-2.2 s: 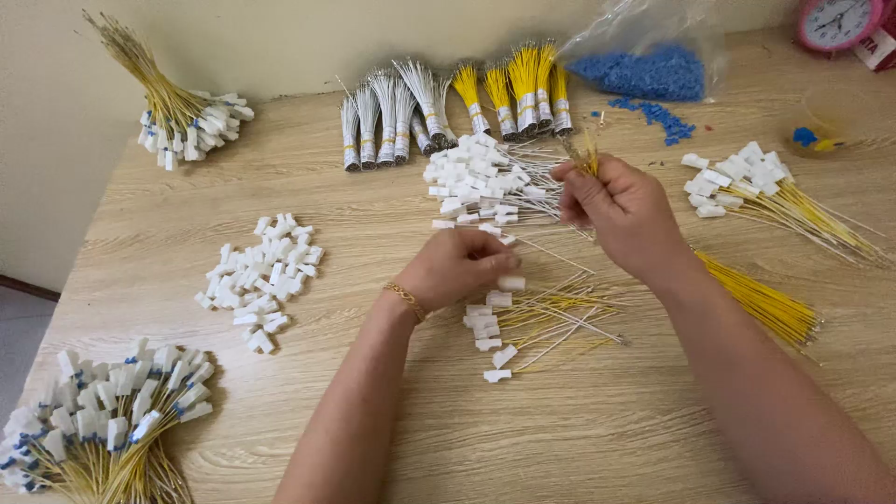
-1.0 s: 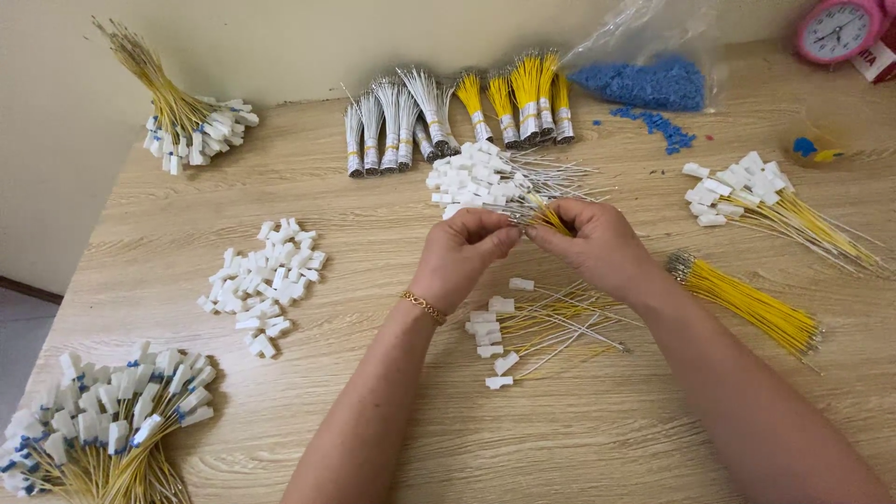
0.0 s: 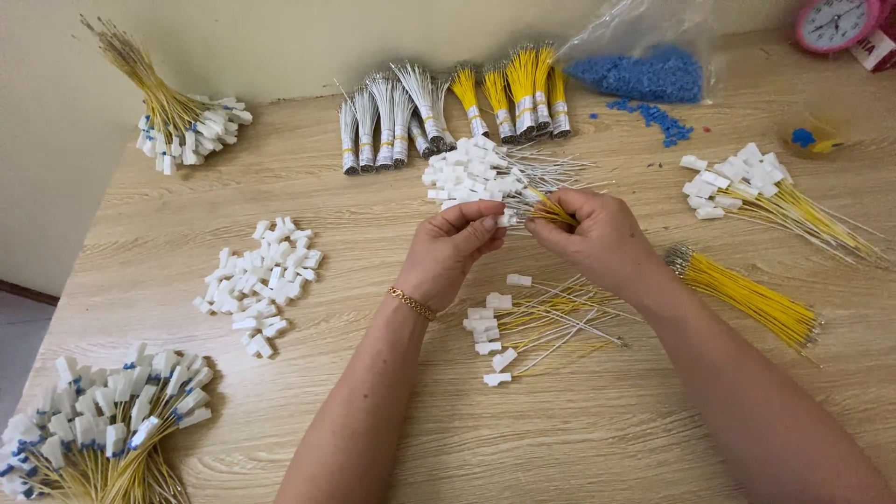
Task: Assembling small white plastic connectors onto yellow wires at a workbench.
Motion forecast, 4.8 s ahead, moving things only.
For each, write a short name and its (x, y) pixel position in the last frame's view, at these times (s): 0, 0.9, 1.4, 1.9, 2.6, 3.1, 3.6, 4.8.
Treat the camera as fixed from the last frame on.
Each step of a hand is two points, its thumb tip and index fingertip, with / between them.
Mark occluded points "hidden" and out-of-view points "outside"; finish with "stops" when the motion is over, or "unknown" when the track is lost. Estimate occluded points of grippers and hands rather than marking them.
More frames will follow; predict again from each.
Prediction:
small bunch of yellow wires: (550, 211) (543, 212) (531, 222) (578, 175) (546, 209) (548, 213) (544, 214) (534, 219)
white connector with wire: (504, 218) (508, 227) (510, 233) (520, 275) stops
white connector with wire: hidden hidden hidden hidden (489, 231) (507, 218) (497, 220) (503, 229)
left hand: (496, 222)/(500, 209) (501, 234)/(498, 217) (505, 238)/(500, 223) (494, 254)/(497, 249) (493, 240)/(497, 222) (498, 223)/(498, 209) (493, 228)/(492, 208) (506, 235)/(502, 210)
right hand: (531, 228)/(536, 227) (529, 228)/(538, 229) (526, 235)/(528, 231) (560, 184)/(551, 199) (527, 223)/(526, 223) (530, 230)/(535, 232) (528, 226)/(536, 221) (526, 234)/(525, 229)

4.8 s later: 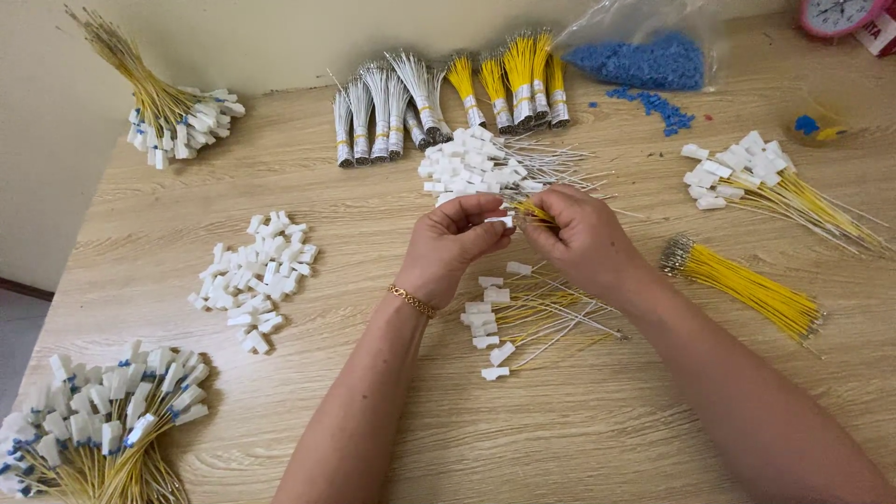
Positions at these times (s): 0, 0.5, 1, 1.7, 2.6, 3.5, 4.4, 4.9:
white connector with wire: (500, 221) (499, 225) (502, 232) (518, 286) stops
white connector with wire: hidden hidden hidden (448, 212) (481, 215) (505, 219) stops
left hand: (504, 227)/(499, 202) (505, 231)/(499, 203) (510, 236)/(508, 202) (447, 227)/(446, 202) (471, 229)/(479, 220) (497, 210)/(500, 215) stops

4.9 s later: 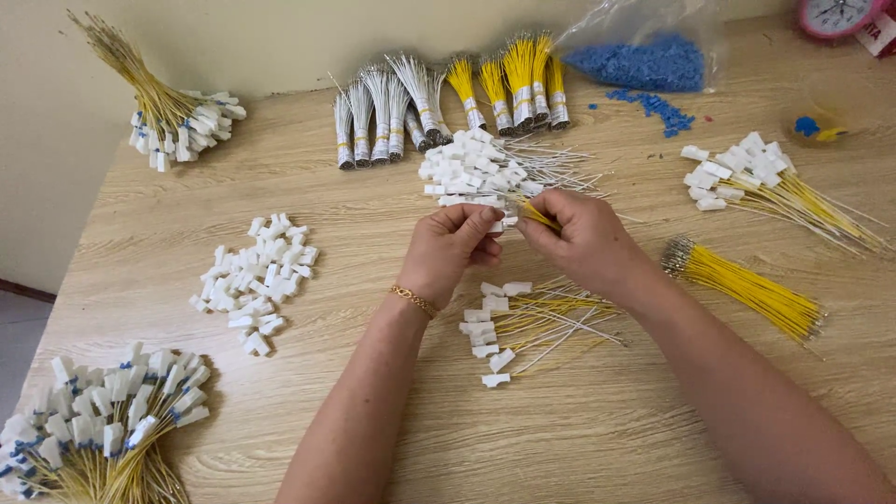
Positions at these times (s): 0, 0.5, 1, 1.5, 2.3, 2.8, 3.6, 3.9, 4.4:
small bunch of yellow wires: (536, 214) (530, 216) (525, 219) (592, 140) (533, 201) (534, 204) (551, 209) (559, 202) (550, 209)
white connector with wire: (500, 224) (504, 224) (505, 229) (485, 280) stops
left hand: (492, 211)/(499, 219) (498, 212)/(502, 217) (502, 219)/(505, 223) (518, 246)/(507, 238) (511, 208)/(505, 196) (499, 204)/(500, 207) (507, 211)/(511, 203) (491, 207)/(495, 193) (500, 207)/(502, 201)
right hand: (526, 229)/(526, 224) (524, 229)/(522, 221) (520, 235)/(521, 225) (590, 151)/(576, 167) (541, 206)/(536, 210) (535, 206)/(531, 206) (530, 215)/(531, 213) (537, 209)/(541, 203) (529, 218)/(534, 211)

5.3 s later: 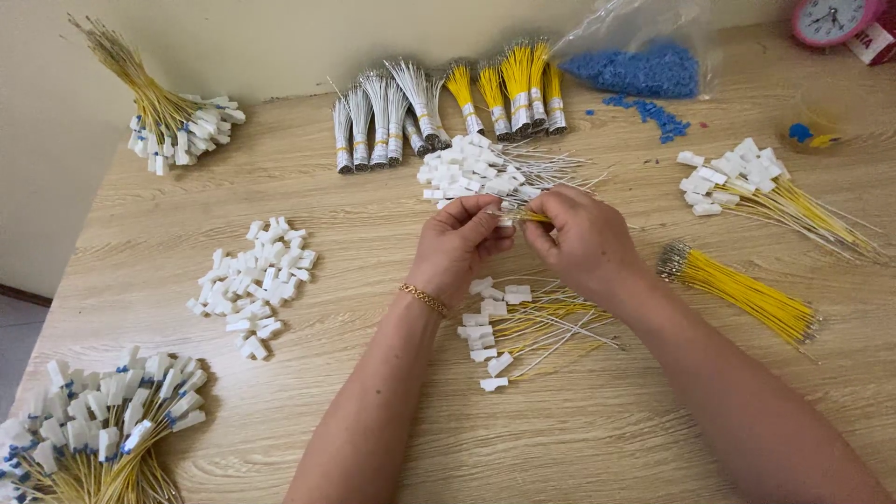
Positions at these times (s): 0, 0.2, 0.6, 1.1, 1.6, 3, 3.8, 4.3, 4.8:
small bunch of yellow wires: (533, 216) (532, 216) (541, 202) (551, 184) (542, 198) (539, 196) (555, 203) (549, 209) (546, 207)
white connector with wire: (504, 218) (507, 221) (496, 237) (478, 267) stops
white connector with wire: hidden hidden hidden (457, 208) (462, 210) (507, 212) (505, 203) (512, 210) (512, 211)
left hand: (496, 210)/(497, 204) (499, 213)/(499, 206) (495, 227)/(494, 215) (461, 219)/(457, 198) (472, 225)/(464, 204) (498, 201)/(502, 201) (492, 199)/(499, 192) (501, 202)/(507, 201) (501, 201)/(505, 203)
right hand: (529, 224)/(531, 219) (530, 225)/(530, 219) (533, 205)/(531, 215) (549, 186)/(547, 203) (539, 200)/(537, 213) (535, 196)/(531, 205) (530, 209)/(536, 205) stops

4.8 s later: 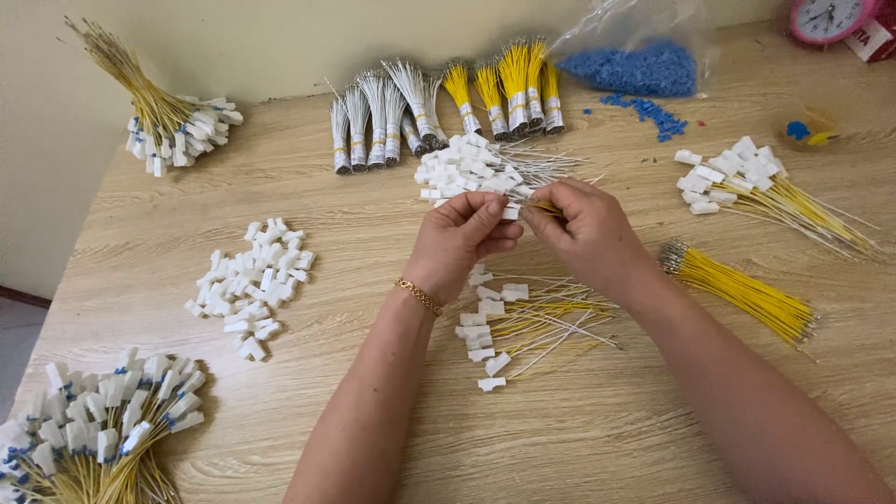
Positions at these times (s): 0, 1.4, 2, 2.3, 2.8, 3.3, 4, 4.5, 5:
small bunch of yellow wires: (543, 207) (551, 186) (531, 201) (525, 205) (542, 208) (545, 210) (536, 211) (532, 217) (566, 161)
white connector with wire: (510, 211) (501, 273) stops
white connector with wire: hidden (514, 200) (508, 211) (509, 214) (504, 211) (496, 212) (503, 214) (510, 221) (499, 267)
left hand: (499, 201)/(503, 203) (507, 209)/(507, 195) (499, 208)/(504, 206) (504, 208)/(509, 212) (493, 199)/(498, 204) (486, 196)/(495, 200) (495, 202)/(500, 207) (505, 212)/(507, 217) (503, 223)/(500, 212)
right hand: (527, 212)/(529, 207) (549, 190)/(545, 197) (527, 210)/(520, 210) (526, 205)/(523, 208) (532, 212)/(528, 206) (527, 217)/(529, 214) (524, 220)/(522, 216) (524, 226)/(520, 219) (567, 171)/(559, 178)

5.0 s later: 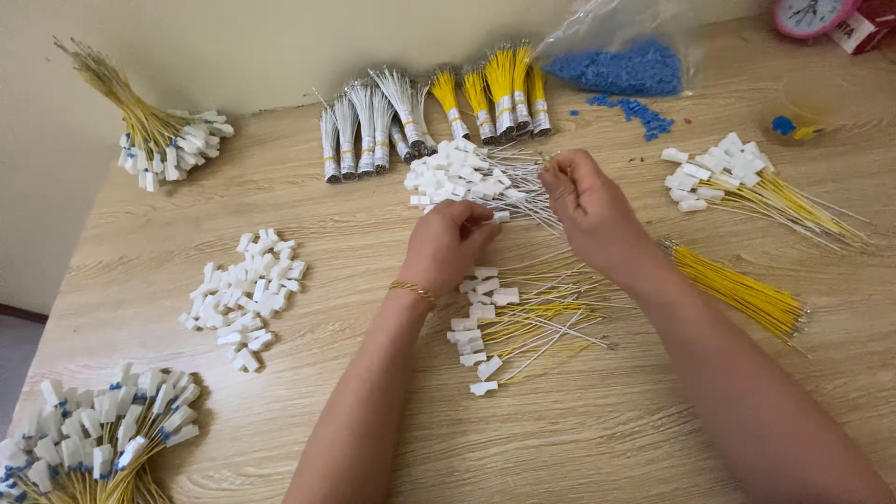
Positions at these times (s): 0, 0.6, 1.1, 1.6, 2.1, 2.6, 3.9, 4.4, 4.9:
small bunch of yellow wires: (552, 165) (547, 200) (547, 202) (531, 215) (528, 218) (527, 213) (535, 193) (529, 203) (527, 209)
white connector with wire: hidden hidden (495, 202) (489, 218) (492, 221) (490, 219) (469, 270) stops
white connector with wire: hidden hidden hidden hidden hidden hidden (450, 222) (451, 223) (468, 220)
left hand: (493, 227)/(491, 217) (507, 223)/(501, 214) (491, 206)/(498, 195) (477, 217)/(487, 207) (481, 217)/(489, 207) (478, 216)/(487, 206) (475, 263)/(481, 249) (449, 235)/(449, 220) (461, 236)/(465, 223)
right hand: (553, 175)/(546, 182) (534, 206)/(532, 204) (531, 211)/(530, 206) (521, 223)/(519, 215) (516, 221)/(517, 219) (518, 224)/(518, 217) (525, 198)/(524, 208) (523, 198)/(521, 206) (519, 216)/(514, 211)

